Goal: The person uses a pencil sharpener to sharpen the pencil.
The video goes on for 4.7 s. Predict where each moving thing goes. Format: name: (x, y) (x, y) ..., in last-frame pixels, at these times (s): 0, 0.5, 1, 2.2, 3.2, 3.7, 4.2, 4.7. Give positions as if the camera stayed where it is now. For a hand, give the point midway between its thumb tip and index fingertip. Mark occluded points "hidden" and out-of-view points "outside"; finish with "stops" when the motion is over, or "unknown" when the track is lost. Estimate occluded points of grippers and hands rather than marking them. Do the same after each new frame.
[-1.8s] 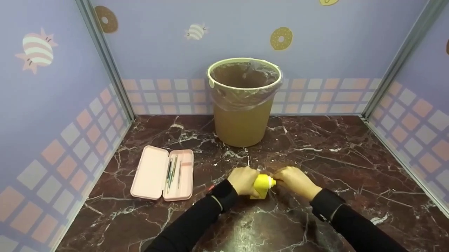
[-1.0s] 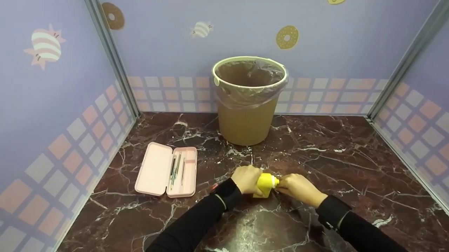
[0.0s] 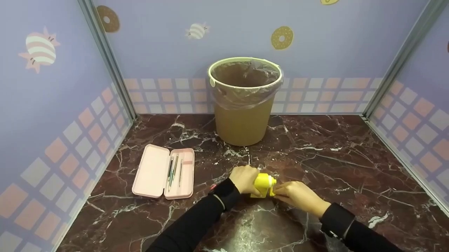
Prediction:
right hand: (271, 194) (273, 195) (275, 192) (276, 184) (276, 169) (272, 165) (272, 166) (270, 171)

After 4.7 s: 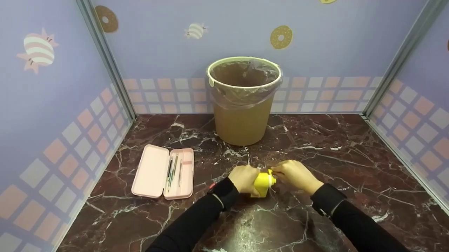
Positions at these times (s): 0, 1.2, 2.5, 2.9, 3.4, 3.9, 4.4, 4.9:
right hand: (270, 171) (272, 186) (271, 195) (274, 193) (277, 185) (277, 178) (277, 175) (276, 169)

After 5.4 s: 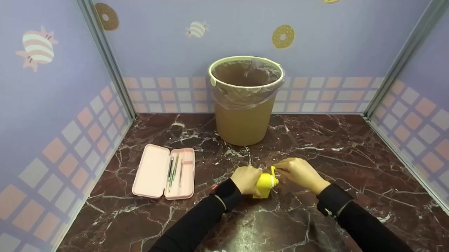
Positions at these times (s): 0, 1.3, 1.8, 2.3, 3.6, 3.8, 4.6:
right hand: (272, 166) (276, 181) (275, 187) (271, 190) (275, 195) (276, 194) (278, 188)

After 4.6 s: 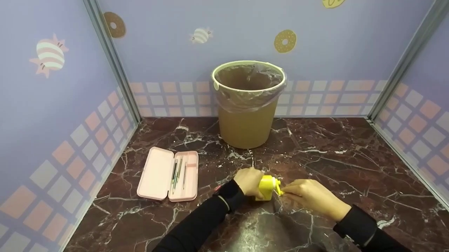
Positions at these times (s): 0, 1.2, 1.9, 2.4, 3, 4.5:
right hand: (280, 190) (278, 169) (276, 178) (281, 184) (278, 192) (281, 195)

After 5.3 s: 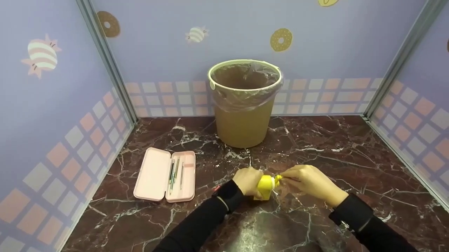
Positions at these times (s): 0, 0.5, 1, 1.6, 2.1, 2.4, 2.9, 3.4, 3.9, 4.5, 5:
right hand: (279, 176) (277, 170) (274, 175) (278, 183) (277, 189) (274, 192) (275, 196) (275, 197) (277, 197) (278, 196) (280, 186)

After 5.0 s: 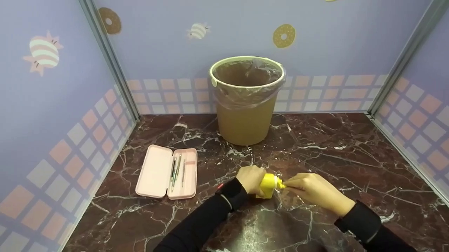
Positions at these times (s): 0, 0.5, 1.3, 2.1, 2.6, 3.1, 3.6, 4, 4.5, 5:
right hand: (282, 184) (281, 172) (278, 166) (278, 166) (278, 167) (278, 168) (279, 169) (281, 177) (280, 185) (278, 189)

